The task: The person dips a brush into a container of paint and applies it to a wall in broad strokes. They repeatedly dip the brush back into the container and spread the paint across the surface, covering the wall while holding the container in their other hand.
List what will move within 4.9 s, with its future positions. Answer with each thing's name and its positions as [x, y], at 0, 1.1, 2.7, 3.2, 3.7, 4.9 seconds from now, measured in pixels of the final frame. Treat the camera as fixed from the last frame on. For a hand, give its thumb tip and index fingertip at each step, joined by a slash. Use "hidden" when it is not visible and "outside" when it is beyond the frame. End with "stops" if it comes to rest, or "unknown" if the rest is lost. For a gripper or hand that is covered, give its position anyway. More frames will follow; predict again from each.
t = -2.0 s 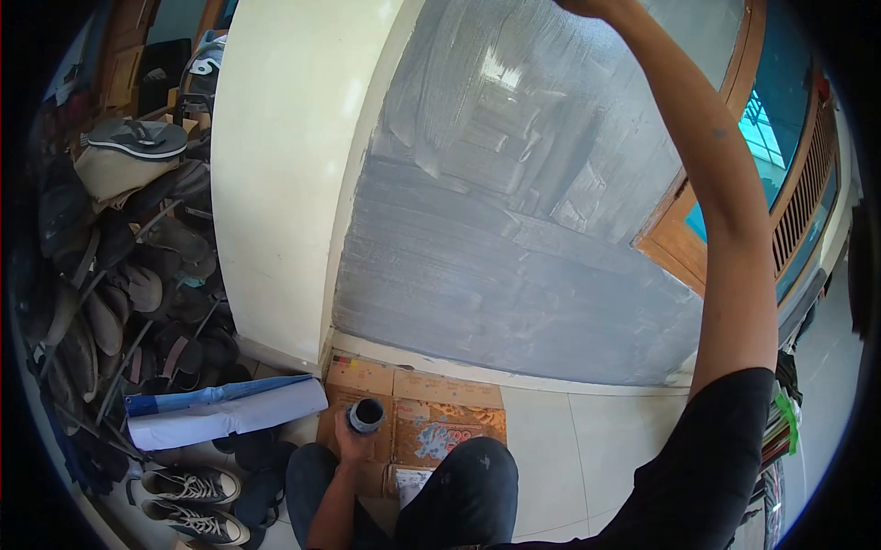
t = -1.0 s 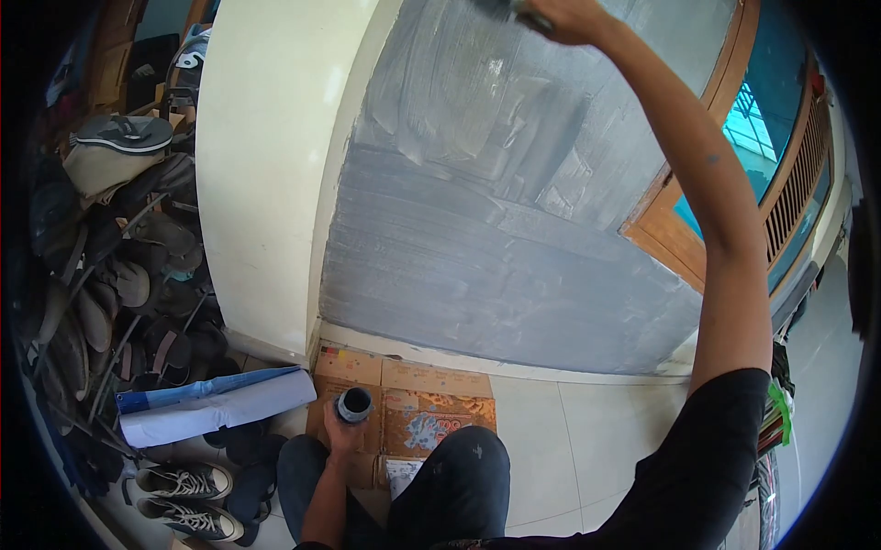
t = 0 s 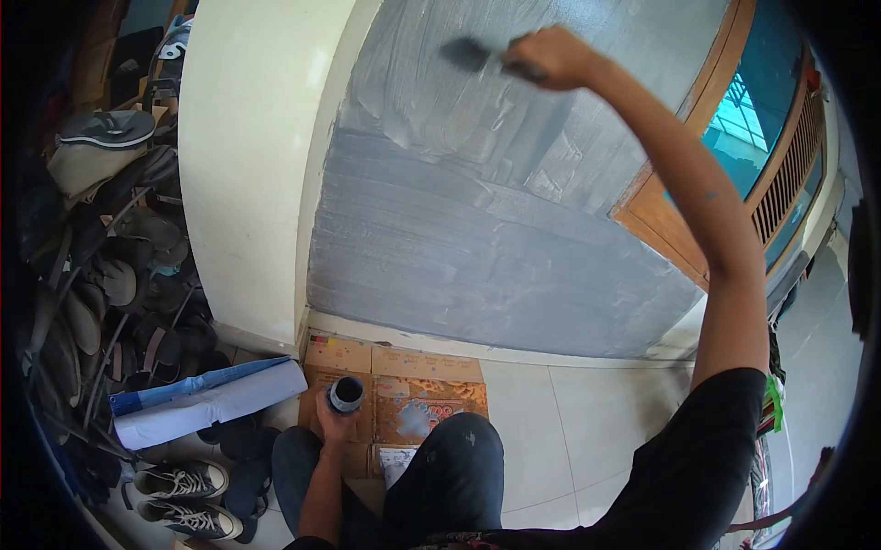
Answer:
paintbrush coated in gray paint: [489, 59] [452, 119] hidden [335, 227] [319, 317] hidden
right hand: [524, 69]/[510, 62] [485, 133]/[471, 122] unknown

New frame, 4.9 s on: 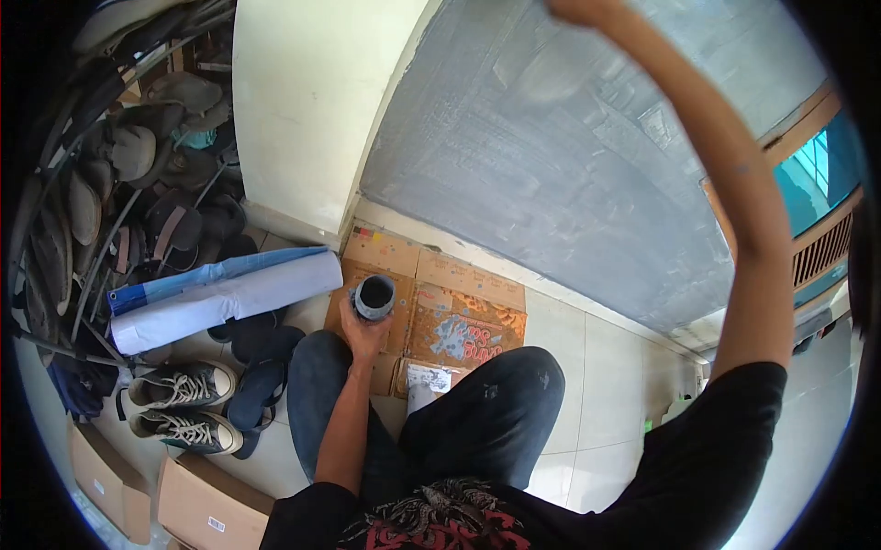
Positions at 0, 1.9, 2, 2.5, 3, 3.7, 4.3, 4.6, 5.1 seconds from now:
paintbrush coated in gray paint: hidden hidden hidden [427, 213] [426, 239] [425, 227] [424, 217] [448, 160] [496, 80]

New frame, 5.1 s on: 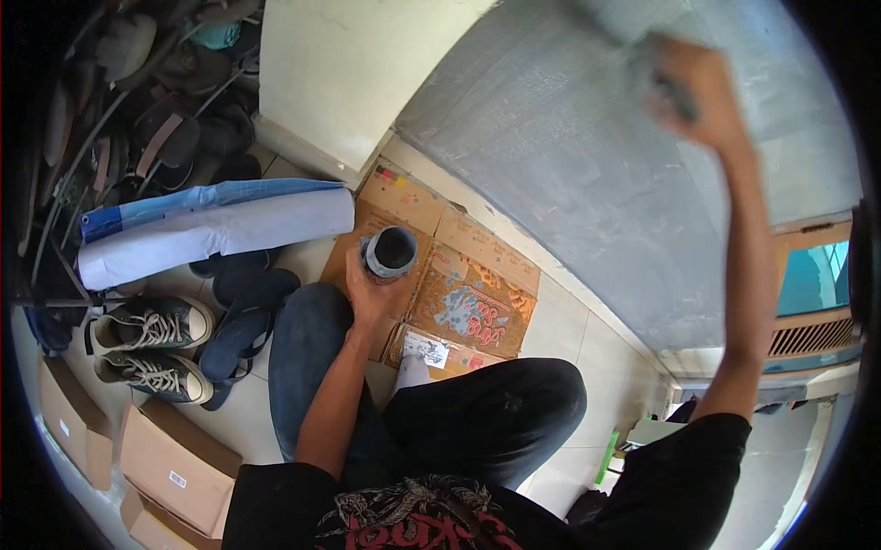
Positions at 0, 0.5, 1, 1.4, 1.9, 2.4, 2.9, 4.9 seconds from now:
paintbrush coated in gray paint: [633, 55] [454, 153] outside [480, 133] [460, 112] [595, 60] [425, 130] hidden
left hand: [405, 273]/[373, 245] [403, 277]/[370, 243] [403, 276]/[371, 243] [401, 273]/[368, 242] [402, 274]/[368, 242] [403, 276]/[371, 245] [402, 273]/[370, 241] [409, 293]/[379, 252]
right hand: [652, 95]/[653, 69] [470, 173]/[467, 162] [726, 37]/[723, 15] [503, 157]/[498, 138] [484, 131]/[478, 116] [616, 95]/[609, 64] [437, 136]/[438, 122] unknown

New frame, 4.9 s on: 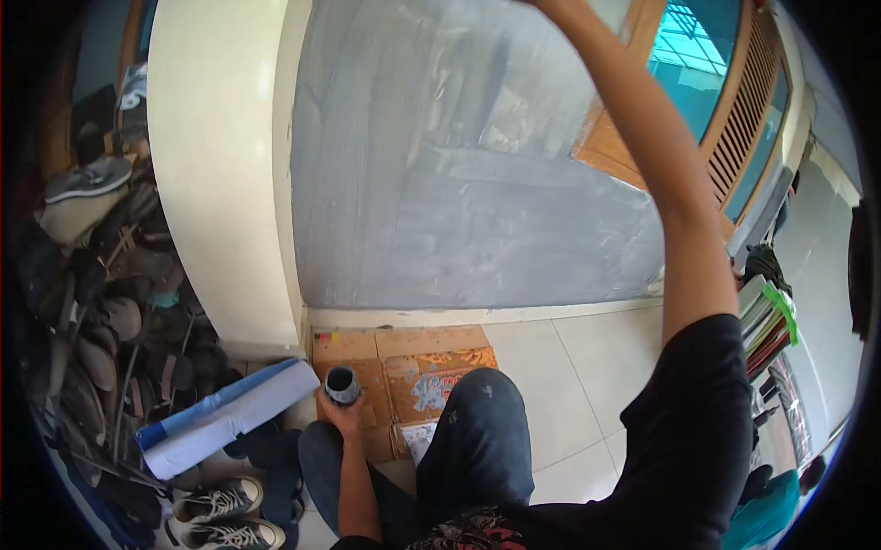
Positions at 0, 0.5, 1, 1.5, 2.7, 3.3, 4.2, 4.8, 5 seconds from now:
paintbrush coated in gray paint: hidden [403, 324] [416, 310] [438, 281] hidden [487, 210] [531, 74] [503, 188] [521, 111]
small paint container: [341, 386] [348, 396] [361, 408] [353, 398] stops
left hand: [363, 394]/[330, 381] [363, 401]/[342, 388] [383, 424]/[362, 400] [371, 410]/[342, 390] [376, 405]/[349, 391] stops
right hand: outside [418, 304]/[421, 307] [414, 304]/[412, 305] [441, 264]/[436, 272] outside [476, 235]/[482, 231] [528, 89]/[540, 88] [507, 193]/[507, 197] [527, 99]/[523, 102]

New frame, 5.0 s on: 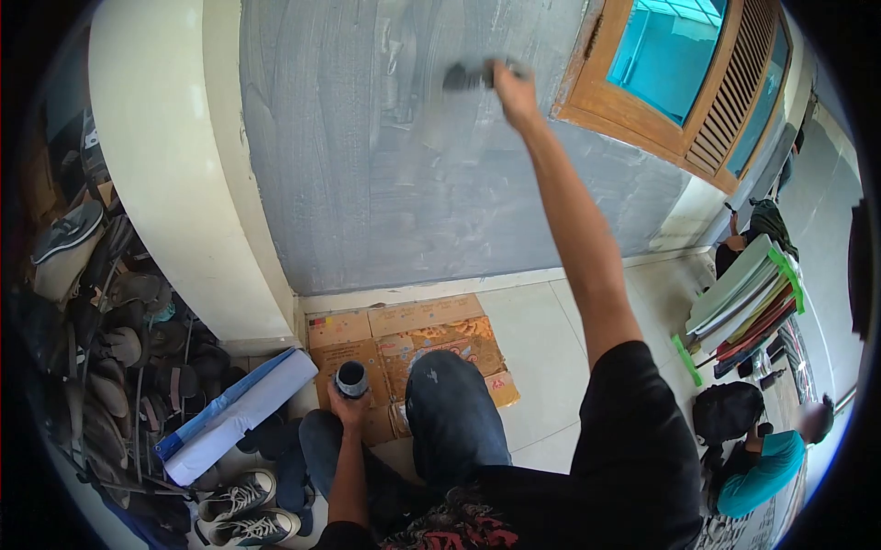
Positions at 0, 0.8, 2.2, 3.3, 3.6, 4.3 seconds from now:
paintbrush coated in gray paint: [482, 76] [480, 198] [395, 240] [360, 166] [362, 225] outside
right hand: [486, 62]/[484, 65] [480, 200]/[491, 200] [393, 248]/[408, 239] [352, 209]/[371, 186] [354, 235]/[365, 228] outside

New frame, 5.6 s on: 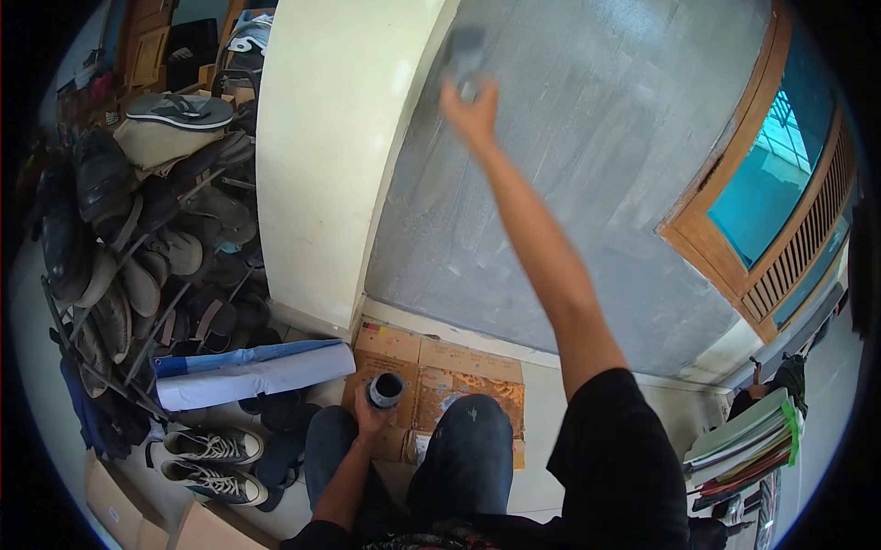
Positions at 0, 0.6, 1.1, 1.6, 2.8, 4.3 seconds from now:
paintbrush coated in gray paint: [468, 63] [470, 254] [617, 211] hidden hidden hidden
right hand: [443, 84]/[462, 77] [462, 259]/[469, 258] [635, 191]/[637, 196] [673, 134]/[675, 132] unknown

